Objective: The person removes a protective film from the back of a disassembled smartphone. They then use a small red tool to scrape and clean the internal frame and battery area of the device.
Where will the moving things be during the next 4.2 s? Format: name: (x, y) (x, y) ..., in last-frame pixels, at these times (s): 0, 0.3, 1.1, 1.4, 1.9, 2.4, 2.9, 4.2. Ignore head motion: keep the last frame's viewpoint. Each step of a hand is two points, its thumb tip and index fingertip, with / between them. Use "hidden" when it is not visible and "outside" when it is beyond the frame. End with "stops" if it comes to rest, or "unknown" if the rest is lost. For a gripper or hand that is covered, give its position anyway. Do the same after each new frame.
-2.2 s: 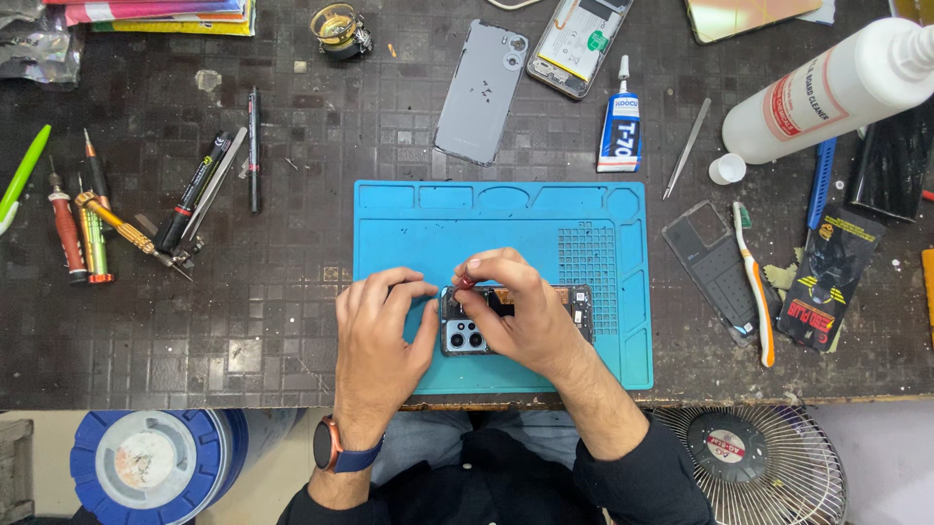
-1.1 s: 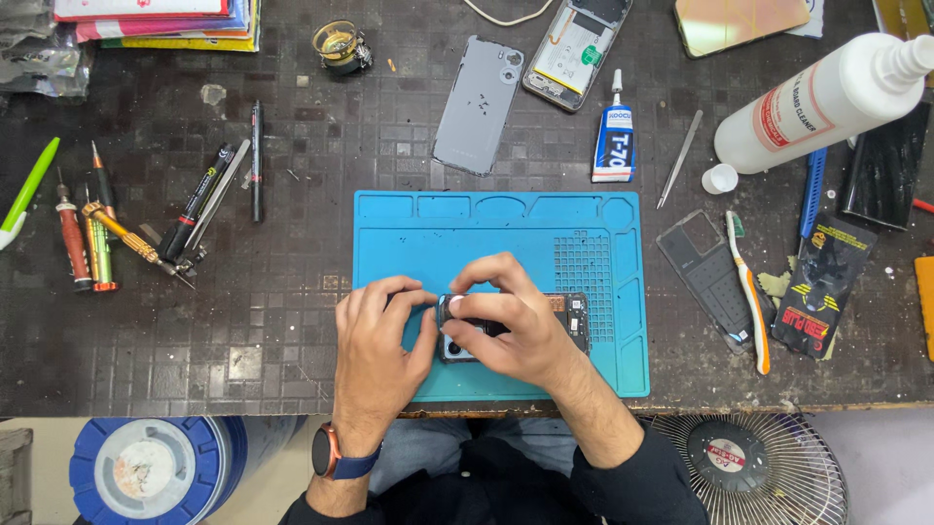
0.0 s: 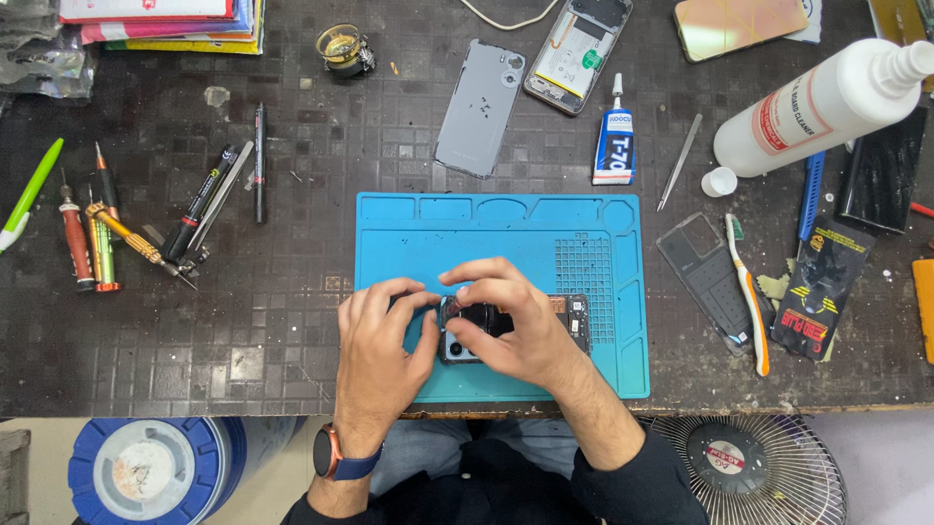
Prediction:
small red precision screwdriver: (455, 302) (459, 300) (461, 303) (458, 300) (459, 297) (475, 292) (513, 273) (502, 381)
left hand: (433, 318)/(431, 299) (433, 319)/(430, 296) (424, 321)/(427, 290) (423, 322)/(425, 291) (424, 322)/(427, 289) (448, 332)/(440, 314) (431, 313)/(420, 308) (429, 313)/(418, 299)
right hand: (456, 321)/(472, 292) (457, 317)/(475, 296) (453, 315)/(474, 291) (452, 316)/(469, 291) (461, 309)/(467, 282) (482, 302)/(500, 266) (509, 283)/(547, 244) (496, 381)/(513, 379)

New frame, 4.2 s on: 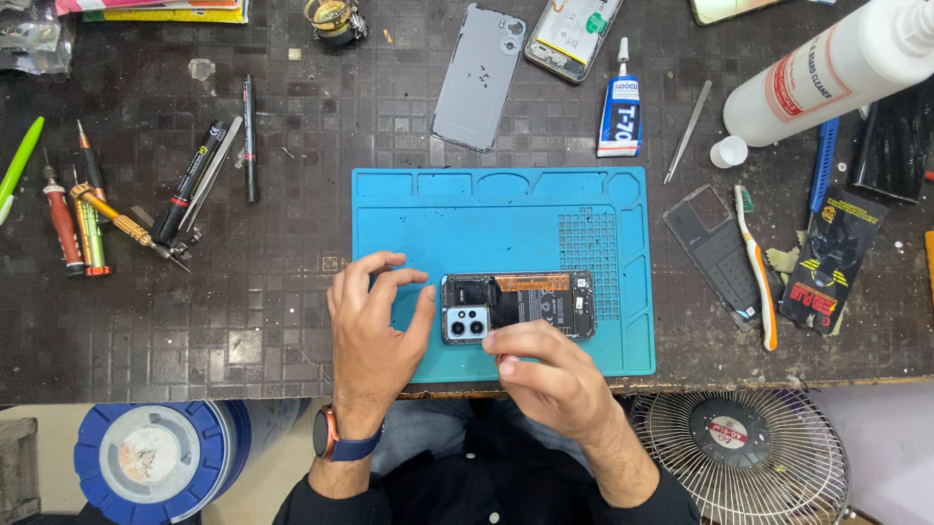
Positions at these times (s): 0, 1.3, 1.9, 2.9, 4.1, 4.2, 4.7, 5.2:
small red precision screwdriver: (505, 360) (506, 340) (504, 344) (513, 345) (520, 330) (517, 338) (519, 330) (524, 328)
right hand: (499, 361)/(517, 358) (493, 350)/(513, 334) (498, 363)/(514, 342) (493, 356)/(517, 340) (511, 337)/(529, 324) (506, 350)/(529, 332) (502, 343)/(531, 327) (512, 336)/(545, 314)

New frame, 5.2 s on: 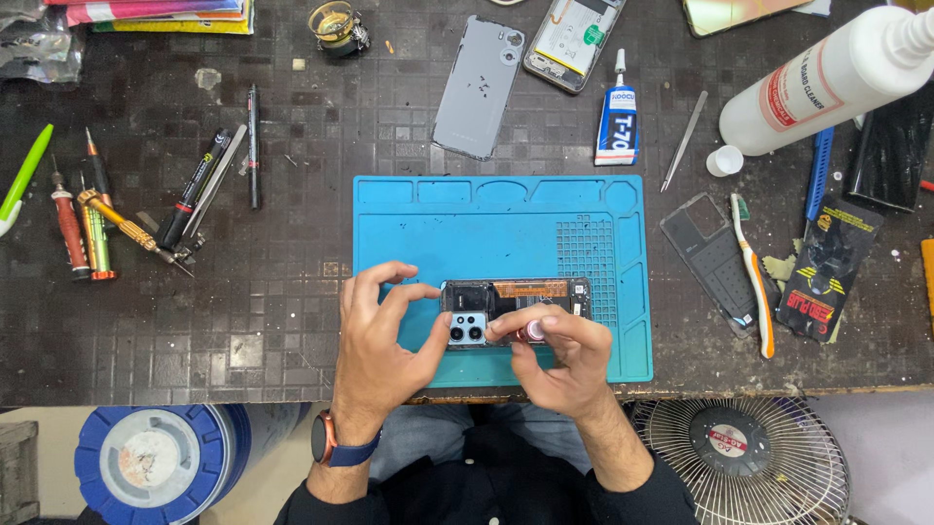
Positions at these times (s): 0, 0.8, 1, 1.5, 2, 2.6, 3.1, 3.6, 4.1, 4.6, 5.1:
small red precision screwdriver: (522, 334) (515, 336) (510, 342) (517, 335) (492, 340) (451, 363) (448, 358) (440, 355) (447, 347) stops
left hand: (444, 318)/(431, 294) (446, 328)/(441, 303) (446, 333)/(444, 304) (465, 349)/(468, 340) (429, 301)/(434, 278) (439, 309)/(438, 286) (434, 369)/(446, 338) (437, 354)/(444, 335) (443, 354)/(451, 332) (442, 355)/(449, 335) (446, 359)/(444, 338)
right hand: (511, 341)/(543, 320) (505, 344)/(527, 328) (497, 353)/(526, 330) (519, 343)/(562, 311) (485, 353)/(515, 328) (453, 371)/(451, 357) (453, 363)/(445, 358) (433, 373)/(432, 357) (441, 366)/(451, 351) (442, 371)/(454, 359) (440, 365)/(447, 357)

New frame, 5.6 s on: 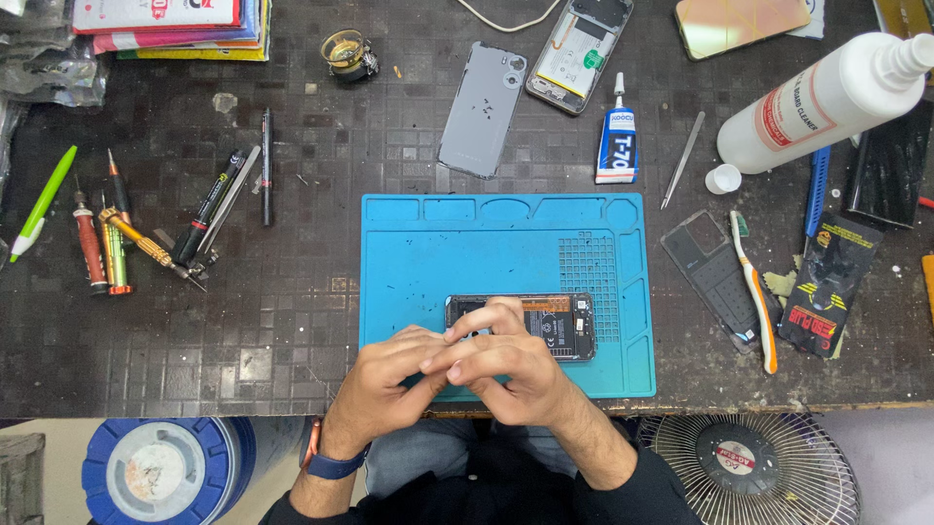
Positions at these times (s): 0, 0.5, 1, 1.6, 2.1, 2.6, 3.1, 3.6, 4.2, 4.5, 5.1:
small red precision screwdriver: (454, 370) (456, 371) (461, 373) (466, 366) (465, 368) (465, 367) (467, 360) (468, 350) (510, 325) (638, 301) (633, 294)
left hand: (453, 375)/(455, 356) (445, 377)/(451, 351) (455, 376)/(454, 354) (455, 378)/(454, 351) (454, 374)/(454, 345) (455, 375)/(444, 335) (458, 374)/(456, 313) (423, 357)/(435, 319) (461, 350)/(458, 335) (441, 321)/(429, 316) (430, 314)/(421, 308)
right hand: (457, 371)/(458, 375) (452, 379)/(459, 373) (451, 386)/(464, 371) (459, 373)/(468, 369) (459, 375)/(463, 373) (457, 375)/(467, 366) (460, 368)/(468, 364) (459, 361)/(470, 348) (529, 331)/(557, 301) (647, 307)/(688, 294) (648, 298)/(688, 289)

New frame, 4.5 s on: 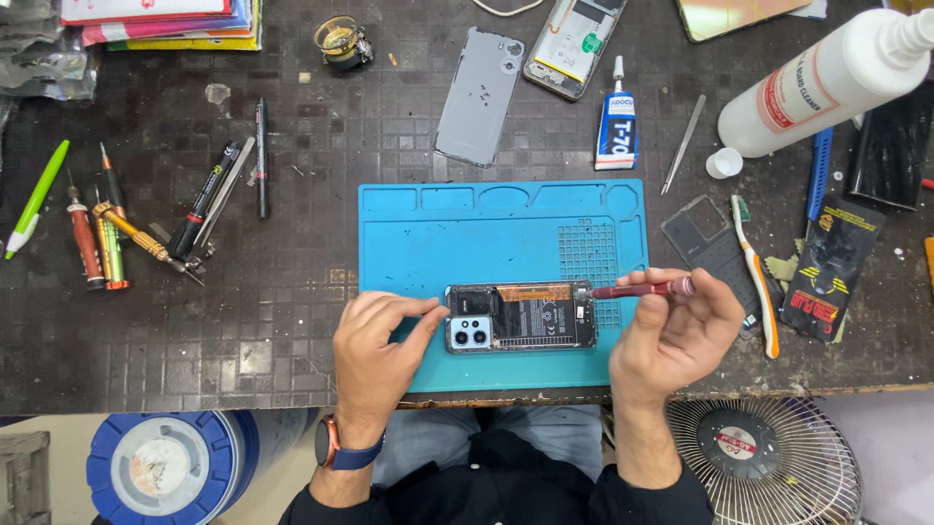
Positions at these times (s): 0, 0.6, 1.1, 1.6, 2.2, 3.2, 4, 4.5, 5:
small red precision screwdriver: (639, 289) (634, 282) (602, 287) (612, 278) (608, 278) (609, 278) (612, 276) (607, 283) (599, 286)
right hand: (648, 294)/(690, 281) (649, 286)/(689, 276) (607, 289)/(629, 279) (615, 283)/(650, 268) (605, 280)/(643, 269) (608, 280)/(642, 266) (610, 279)/(647, 266) (597, 288)/(631, 275) (588, 293)/(620, 281)

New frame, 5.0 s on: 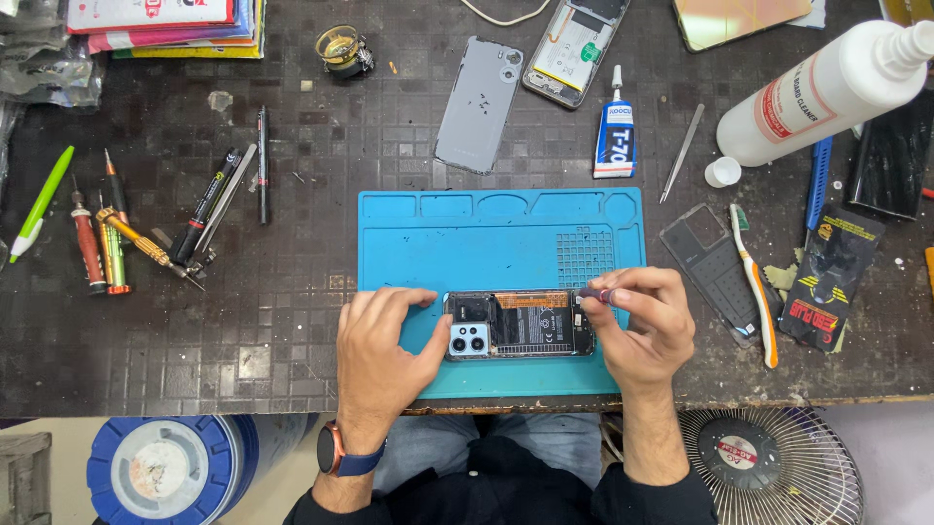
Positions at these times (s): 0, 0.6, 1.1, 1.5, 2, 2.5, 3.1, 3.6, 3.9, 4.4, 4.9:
small red precision screwdriver: (597, 293) (599, 290) (599, 286) (606, 281) (611, 284) (605, 285) (620, 286) (609, 283) (615, 287) (619, 281) (622, 284)
right hand: (587, 300)/(618, 289) (591, 298)/(625, 285) (596, 297)/(626, 273) (605, 288)/(635, 273) (614, 289)/(644, 275) (602, 293)/(636, 277) (610, 285)/(660, 277) (604, 288)/(638, 271) (597, 288)/(647, 275) (612, 286)/(665, 272) (608, 292)/(661, 279)

